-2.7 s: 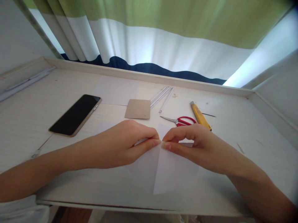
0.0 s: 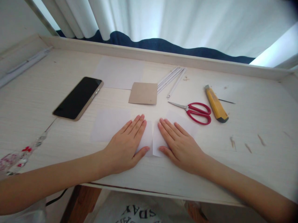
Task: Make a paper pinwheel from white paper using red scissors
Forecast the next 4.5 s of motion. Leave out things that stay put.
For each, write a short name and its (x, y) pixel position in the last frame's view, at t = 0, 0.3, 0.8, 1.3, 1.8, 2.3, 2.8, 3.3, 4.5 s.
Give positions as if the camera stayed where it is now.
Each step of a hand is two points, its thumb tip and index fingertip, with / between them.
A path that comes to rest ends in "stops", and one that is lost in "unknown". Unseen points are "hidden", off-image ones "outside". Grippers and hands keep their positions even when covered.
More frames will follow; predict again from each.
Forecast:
white paper square: (167, 140) (167, 140) (167, 139) (169, 140) (170, 139) (171, 139) (172, 139) (174, 136) (178, 136)
white paper piece: (139, 139) (139, 138) hidden hidden hidden hidden (138, 138) (139, 131) (136, 126)

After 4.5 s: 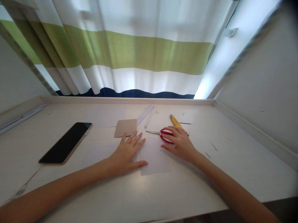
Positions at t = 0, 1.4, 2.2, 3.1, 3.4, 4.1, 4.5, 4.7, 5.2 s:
white paper square: (155, 157) (149, 148) (137, 134) (150, 162) (151, 164) (152, 164) (152, 163) (152, 164) (151, 161)
left hand: (146, 164)/(146, 142) (141, 148)/(140, 144) (136, 142)/(144, 141) (147, 165)/(150, 159) (147, 169)/(151, 166) (147, 168)/(152, 166) (148, 168)/(151, 166) (148, 167)/(151, 163) (147, 160)/(145, 157)
right hand: (163, 146)/(163, 137) (161, 147)/(162, 130) (162, 152)/(152, 145) (151, 169)/(149, 153) (149, 167)/(149, 159) (149, 168)/(149, 159) (151, 166)/(151, 155) (151, 164)/(152, 154) (152, 161)/(153, 152)

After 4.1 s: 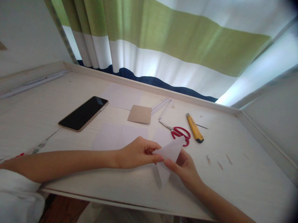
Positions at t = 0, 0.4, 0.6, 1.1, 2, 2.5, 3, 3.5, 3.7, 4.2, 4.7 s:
left hand: (163, 160)/(165, 159) (164, 159)/(164, 158) (163, 158)/(164, 156) (164, 152)/(159, 148) (164, 149)/(160, 148) (163, 148)/(162, 147) (163, 148)/(162, 148) (164, 149)/(162, 147) (165, 154)/(162, 150) (162, 151)/(162, 151) (165, 151)/(164, 154)
right hand: (165, 160)/(164, 151) (167, 158)/(167, 147) (167, 156)/(167, 147) (167, 153)/(168, 145) (167, 153)/(166, 142) (166, 153)/(167, 146) (167, 152)/(166, 146) (167, 152)/(166, 145) (171, 149)/(170, 144) (184, 148)/(184, 131) (173, 153)/(175, 154)

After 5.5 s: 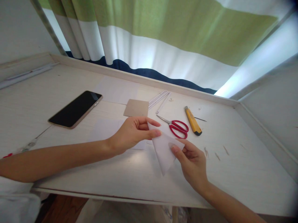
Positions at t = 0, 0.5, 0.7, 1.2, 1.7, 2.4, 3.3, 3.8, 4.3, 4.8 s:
white paper square: (165, 148) (164, 149) (162, 149) (159, 151) (158, 152) (156, 153) (154, 156) (160, 146) (164, 140) (170, 134)
left hand: (161, 133)/(160, 127) (160, 131)/(157, 130) (159, 128)/(157, 127) (159, 128)/(156, 128) (159, 128)/(155, 130) (157, 127)/(156, 130) (158, 128)/(156, 129) (161, 143)/(159, 147) (162, 147)/(161, 146) (163, 151)/(162, 150)
right hand: (171, 147)/(170, 144) (169, 148)/(171, 153) (169, 148)/(172, 156) (167, 152)/(170, 161) (165, 154)/(171, 164) (165, 156)/(170, 165) (163, 153)/(169, 162) (168, 146)/(172, 155) (173, 142)/(174, 147) (178, 137)/(178, 141)

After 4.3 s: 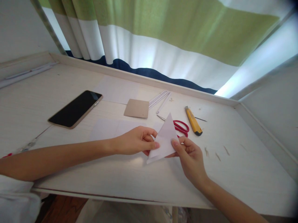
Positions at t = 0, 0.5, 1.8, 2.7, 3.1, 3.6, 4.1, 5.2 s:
white paper square: (164, 140) (171, 134) (159, 142) (161, 142) (161, 143) stops
left hand: (162, 147)/(162, 146) (164, 151)/(162, 150) (162, 139)/(161, 134) (160, 144)/(164, 135) (159, 145)/(163, 134) (159, 145)/(161, 137) (159, 146)/(161, 137) (161, 141)/(158, 147)
right hand: (174, 142)/(175, 147) (179, 137)/(179, 141) (173, 152)/(164, 139) (167, 147)/(164, 142) (165, 147)/(163, 144) (165, 148)/(164, 145) (165, 149)/(164, 145) (179, 133)/(177, 126)

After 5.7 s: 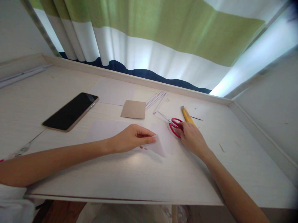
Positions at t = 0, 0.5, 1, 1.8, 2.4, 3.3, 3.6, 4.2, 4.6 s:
white paper square: (156, 145) (150, 142) (149, 136) (148, 137) (151, 135) (149, 124) (155, 123) (151, 125) (147, 129)
red-handled scissors: (171, 123) (174, 141) (170, 145) (171, 144) (175, 130) (179, 143) stops
left hand: (156, 140)/(159, 142) (155, 133)/(156, 137) (153, 130)/(148, 126) (153, 130)/(147, 127) (153, 126)/(154, 121) (154, 131)/(152, 122) (153, 139)/(152, 120) (141, 123)/(145, 126) (142, 120)/(148, 125)
right hand: (177, 129)/(175, 127) (189, 159)/(166, 148) (178, 154)/(166, 157) (174, 149)/(170, 158) (172, 136)/(173, 135) (163, 136)/(160, 122) (167, 127)/(162, 127) (163, 133)/(161, 133) (158, 142)/(159, 143)

